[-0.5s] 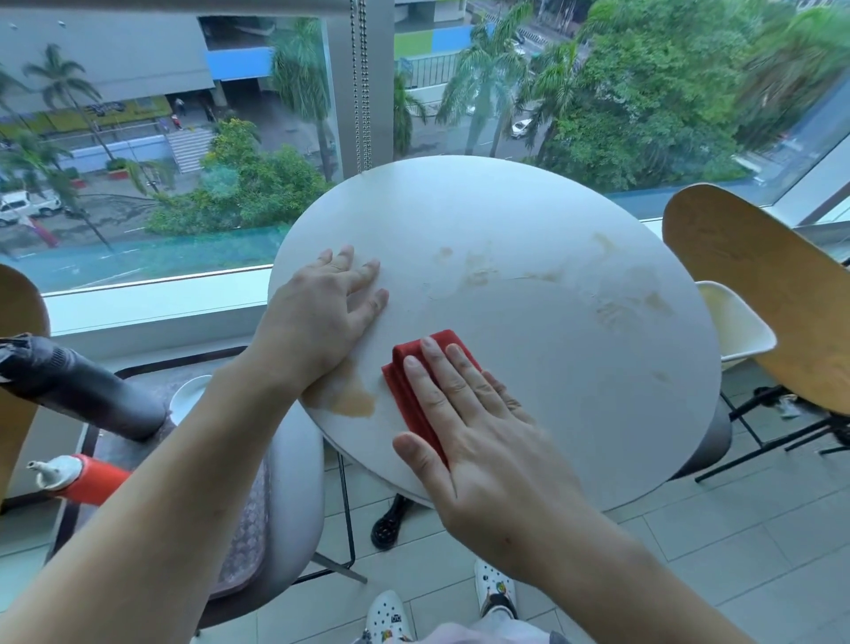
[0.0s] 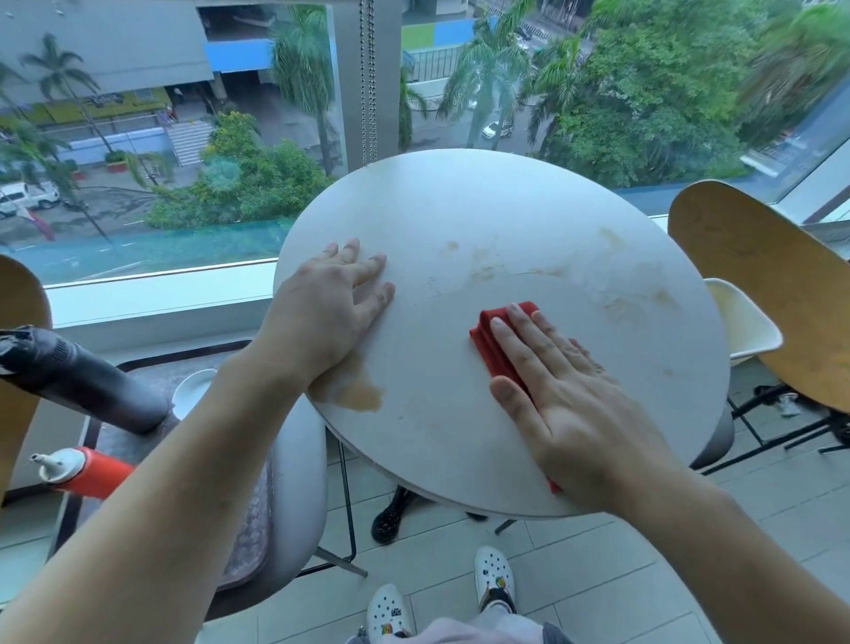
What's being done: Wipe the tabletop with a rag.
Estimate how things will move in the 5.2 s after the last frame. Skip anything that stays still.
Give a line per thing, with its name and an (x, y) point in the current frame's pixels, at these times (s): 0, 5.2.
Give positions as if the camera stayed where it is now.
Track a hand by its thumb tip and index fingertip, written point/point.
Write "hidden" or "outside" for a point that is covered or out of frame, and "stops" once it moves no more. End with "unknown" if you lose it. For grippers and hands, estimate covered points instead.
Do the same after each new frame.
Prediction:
right hand: (499, 376)/(499, 309) (545, 346)/(509, 294)

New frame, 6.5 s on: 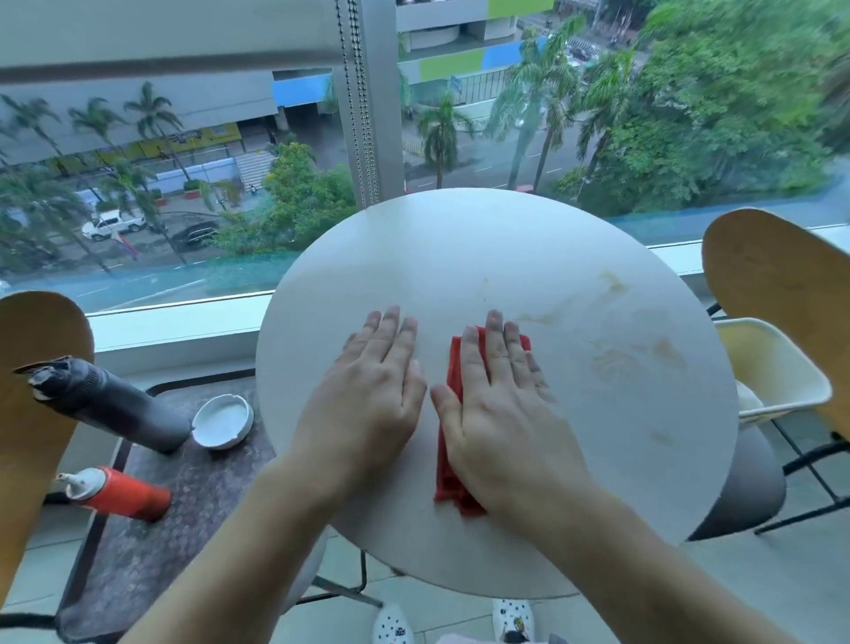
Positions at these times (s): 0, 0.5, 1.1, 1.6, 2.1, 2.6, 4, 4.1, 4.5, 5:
red rag: (475, 425) (575, 462) (588, 375) (534, 396) (645, 416) (617, 325) (646, 332) (648, 332) (574, 280) (488, 310)
right hand: (441, 374)/(472, 312) (550, 429)/(576, 357) (556, 342)/(578, 290) (496, 368)/(522, 305) (613, 392)/(621, 321) (585, 304)/(591, 256) unknown

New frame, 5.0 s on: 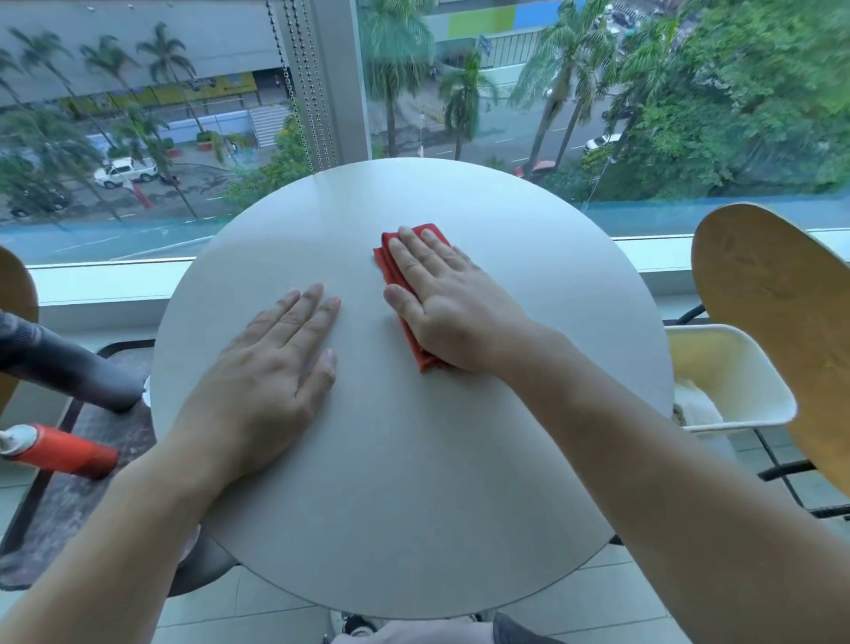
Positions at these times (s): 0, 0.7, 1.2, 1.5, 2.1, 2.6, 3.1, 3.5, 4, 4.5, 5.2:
red rag: (420, 297) (539, 292) (521, 232) (472, 234) (419, 313) (508, 318) (447, 274) (404, 351) (479, 418) (433, 358) (347, 410)
left hand: (327, 351)/(333, 288) (324, 347)/(333, 285) (324, 347)/(334, 286) (325, 348)/(335, 287) (326, 351)/(335, 288) (322, 348)/(332, 285) (322, 352)/(332, 287) (324, 355)/(332, 290) (325, 353)/(332, 290) (319, 351)/(324, 297) (322, 373)/(327, 335)
right hand: (389, 283)/(394, 232) (523, 267)/(523, 224) (497, 212)/(508, 178) (445, 217)/(458, 180) (390, 300)/(395, 245) (489, 294)/(489, 244) (420, 258)/(432, 213) (371, 341)/(382, 274) (460, 401)/(460, 326) (402, 341)/(417, 279) (363, 388)/(354, 349)

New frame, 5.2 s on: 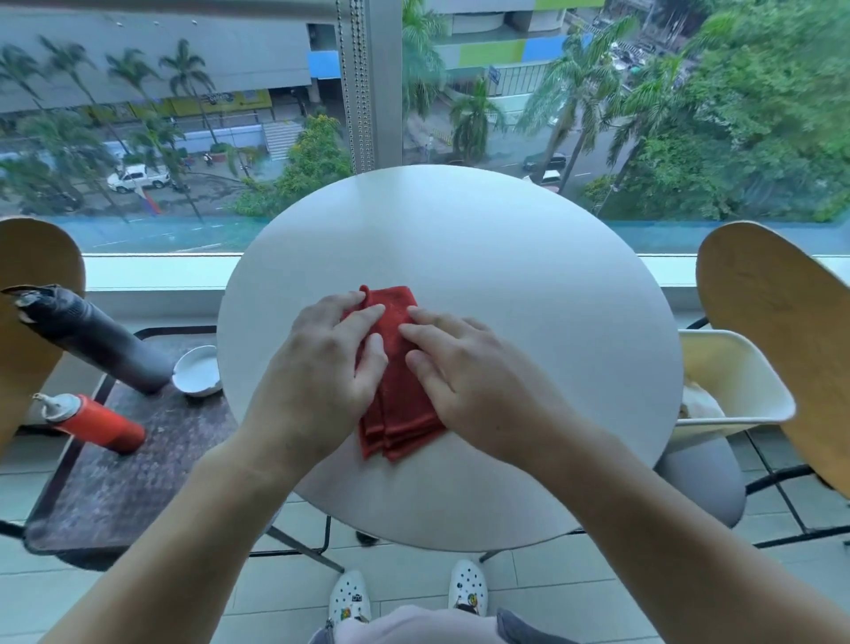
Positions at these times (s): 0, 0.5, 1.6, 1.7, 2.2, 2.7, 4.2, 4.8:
red rag: (394, 374) (397, 367) (304, 313) (312, 303) (356, 323) (276, 355) (356, 346) (347, 353)
left hand: (376, 339)/(376, 309) (442, 332)/(410, 272) (336, 284)/(326, 233) (343, 276)/(335, 228) (387, 310)/(380, 249) (308, 332)/(313, 265) (367, 297)/(359, 258) (340, 297)/(318, 284)
right hand: (412, 352)/(401, 321) (455, 358)/(453, 307) (462, 354)/(454, 300) (462, 354)/(454, 299) (459, 356)/(451, 301) (460, 357)/(452, 302) (455, 359)/(453, 299) (454, 360)/(449, 306)

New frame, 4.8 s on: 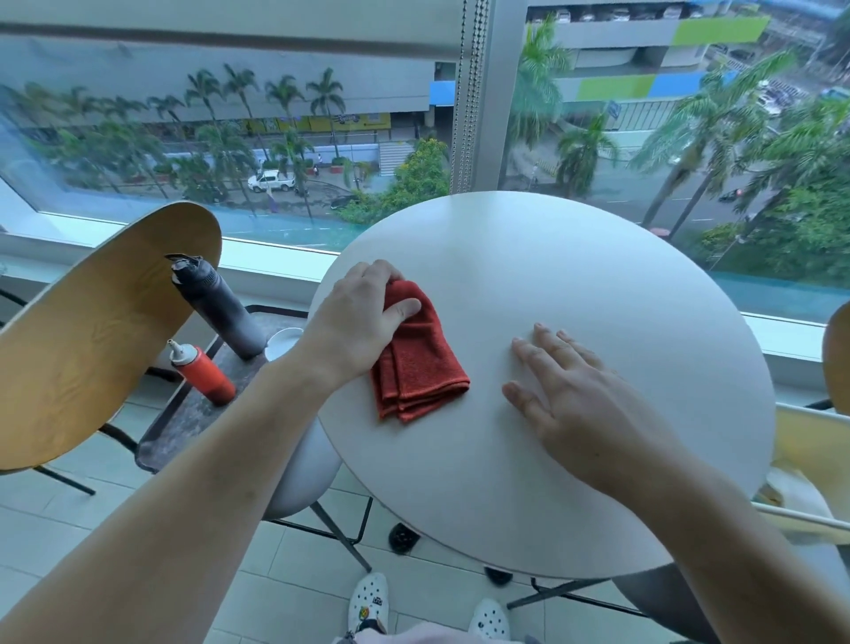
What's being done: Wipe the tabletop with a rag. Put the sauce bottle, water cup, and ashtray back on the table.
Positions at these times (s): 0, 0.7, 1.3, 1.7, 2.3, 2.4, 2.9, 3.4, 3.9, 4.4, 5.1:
red rag: (413, 352) (350, 369) (183, 377) (187, 430) (223, 458) (227, 461) (241, 463) stops
red sauce squeeze bottle: (203, 374) (203, 374) (203, 374) (203, 374) (203, 374) (203, 374) (203, 374) (203, 374) (196, 370) (196, 367) (149, 344)
white round ashtray: (283, 345) (283, 345) (283, 345) (283, 345) (283, 345) (283, 345) (283, 345) (283, 345) (287, 349) (287, 349) (254, 332)
left hand: (416, 301)/(399, 286) (292, 327)/(289, 321) (108, 347)/(119, 338) (134, 409)/(149, 391) (175, 445)/(193, 430) (179, 448)/(197, 433) (198, 444)/(210, 431) (202, 415)/(195, 410) (215, 376)/(194, 360) (212, 370)/(199, 359) (171, 346)/(160, 331)
right hand: (510, 377)/(515, 326) (395, 377)/(394, 364) (197, 358)/(208, 348) (195, 408)/(199, 408) (245, 439)/(239, 440) (249, 440)/(243, 442) (262, 442)/(265, 442) (280, 386)/(287, 391) (303, 342)/(307, 354) (304, 352)/(306, 360) (278, 337)/(276, 350)

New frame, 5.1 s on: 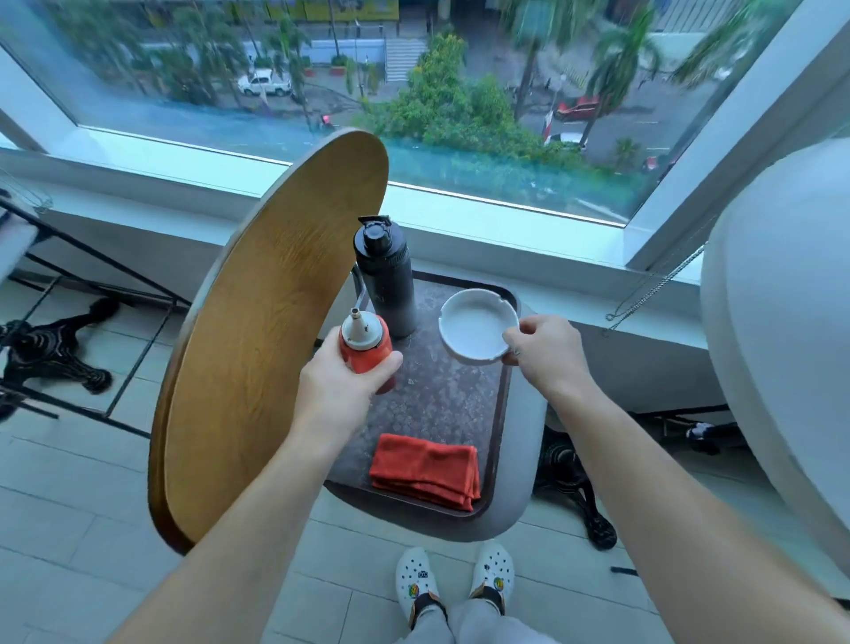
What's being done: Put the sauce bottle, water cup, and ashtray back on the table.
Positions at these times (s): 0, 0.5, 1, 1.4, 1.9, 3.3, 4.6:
red sauce squeeze bottle: (367, 351) (374, 386) hidden hidden hidden outside outside
white round ashtray: (478, 327) (526, 332) outside outside outside outside hidden
left hand: (401, 357)/(376, 332) (437, 403)/(400, 340) (780, 516)/(667, 376) unknown
right hand: (517, 337)/(511, 354) (588, 339)/(568, 362) outside outside outside outside (679, 387)/(639, 309)

